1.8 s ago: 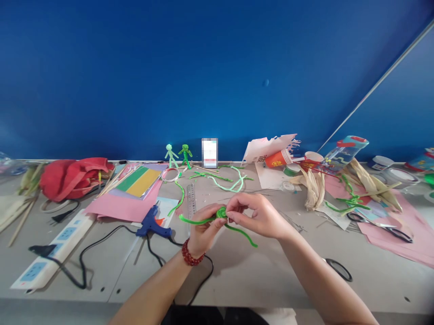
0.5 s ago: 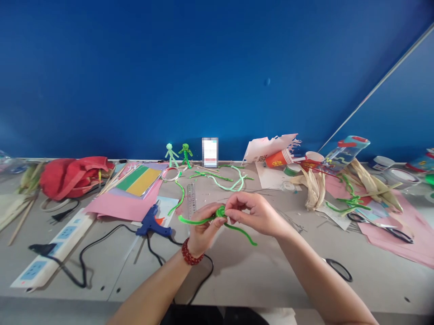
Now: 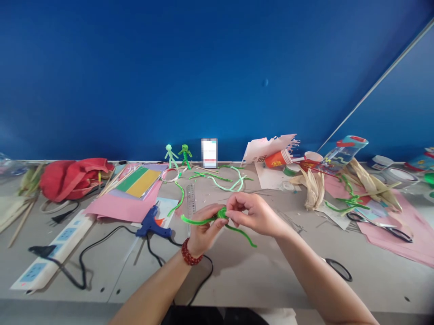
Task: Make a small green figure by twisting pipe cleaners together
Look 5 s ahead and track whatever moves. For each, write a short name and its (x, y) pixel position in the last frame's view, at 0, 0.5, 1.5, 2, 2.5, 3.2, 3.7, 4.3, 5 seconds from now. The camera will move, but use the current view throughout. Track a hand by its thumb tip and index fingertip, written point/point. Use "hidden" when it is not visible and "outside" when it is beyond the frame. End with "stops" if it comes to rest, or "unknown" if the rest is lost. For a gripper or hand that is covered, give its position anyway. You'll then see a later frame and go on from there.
left hand: (225, 220)/(228, 210) (222, 217)/(226, 208) (220, 215)/(224, 207) (221, 216)/(225, 208) (221, 221)/(226, 213) (219, 225)/(219, 209) (215, 223)/(218, 212) stops
right hand: (227, 215)/(231, 217) (225, 211)/(228, 214) (224, 206)/(226, 208) (224, 207)/(226, 207) (226, 221)/(219, 215) (223, 221)/(217, 210) (225, 222)/(215, 220) (224, 225)/(217, 213) (224, 221)/(216, 218)

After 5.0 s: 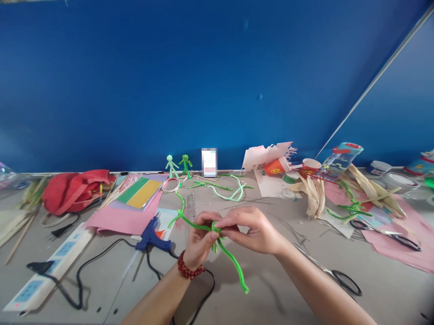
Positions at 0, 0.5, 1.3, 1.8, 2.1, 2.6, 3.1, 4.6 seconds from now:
green pipe cleaner figure: (216, 230) (216, 230) (225, 219) (220, 212) (222, 213) stops
left hand: (216, 233)/(217, 222) (210, 233)/(220, 221) (224, 222)/(221, 213) (220, 217)/(215, 207) (222, 217)/(217, 210) (225, 217)/(221, 215) stops
right hand: (224, 232)/(216, 229) (224, 238)/(215, 219) (238, 209)/(233, 210) (237, 219)/(230, 209) (231, 218)/(230, 216) (231, 214)/(232, 217) (230, 217)/(231, 217) (229, 220)/(230, 222)

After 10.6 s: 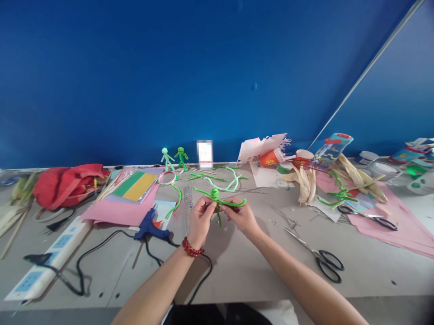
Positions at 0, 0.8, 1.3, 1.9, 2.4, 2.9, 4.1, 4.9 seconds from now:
green pipe cleaner figure: (216, 200) (221, 202) (234, 213) (241, 236) (221, 202) (217, 199) (241, 223) (215, 199)
left hand: (217, 203)/(214, 206) (217, 207)/(220, 211) (226, 217)/(231, 219) (231, 234)/(239, 238) (217, 210)/(220, 213) (214, 204)/(215, 209) (232, 227)/(235, 227) (211, 206)/(210, 210)
right hand: (222, 208)/(221, 209) (230, 219)/(228, 222) (224, 199)/(226, 201) (229, 208)/(228, 205) (228, 206)/(232, 210) (228, 219)/(226, 219) (227, 214)/(230, 211) (225, 209)/(228, 215)

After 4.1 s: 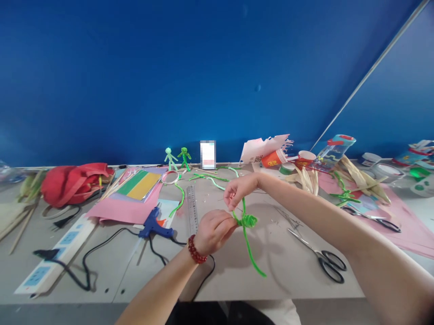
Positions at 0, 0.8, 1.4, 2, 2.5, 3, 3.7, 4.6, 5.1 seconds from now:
green pipe cleaner figure: (244, 221) (219, 198) (225, 198) (224, 198) (224, 199) (225, 199) (232, 205) (237, 217) (222, 198)
left hand: (235, 225)/(238, 225) (215, 205)/(214, 209) (220, 206)/(221, 209) (220, 203)/(220, 208) (224, 202)/(222, 207) (222, 204)/(220, 209) (225, 212)/(227, 217) (228, 221)/(231, 225) (221, 203)/(218, 207)
right hand: (231, 212)/(233, 210) (228, 208)/(231, 213) (225, 212)/(227, 220) (227, 209)/(224, 204) (229, 207)/(227, 208) (230, 213)/(227, 215) (237, 212)/(235, 217) (240, 216)/(236, 217) (230, 203)/(230, 207)

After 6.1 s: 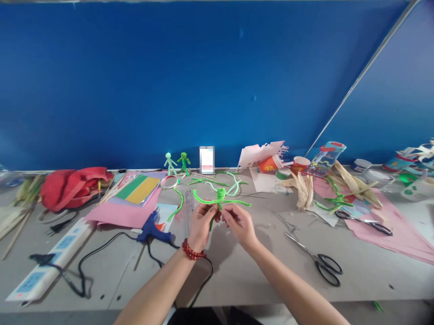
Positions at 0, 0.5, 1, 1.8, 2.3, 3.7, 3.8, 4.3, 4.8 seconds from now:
green pipe cleaner figure: (220, 201) (221, 202) (225, 207) (227, 207) stops
left hand: (219, 206)/(217, 207) (221, 209)/(218, 211) (224, 212)/(220, 216) (224, 210)/(221, 213) (225, 212)/(221, 219) (227, 218)/(227, 214) (226, 218)/(225, 213) (223, 213)/(222, 211) (226, 209)/(222, 210)
right hand: (223, 211)/(222, 216) (227, 210)/(223, 208) (226, 213)/(226, 213) (225, 214)/(226, 216) (227, 216)/(230, 217) (227, 211)/(226, 212) (228, 210)/(227, 213) (227, 210)/(230, 216) (230, 209)/(228, 211)

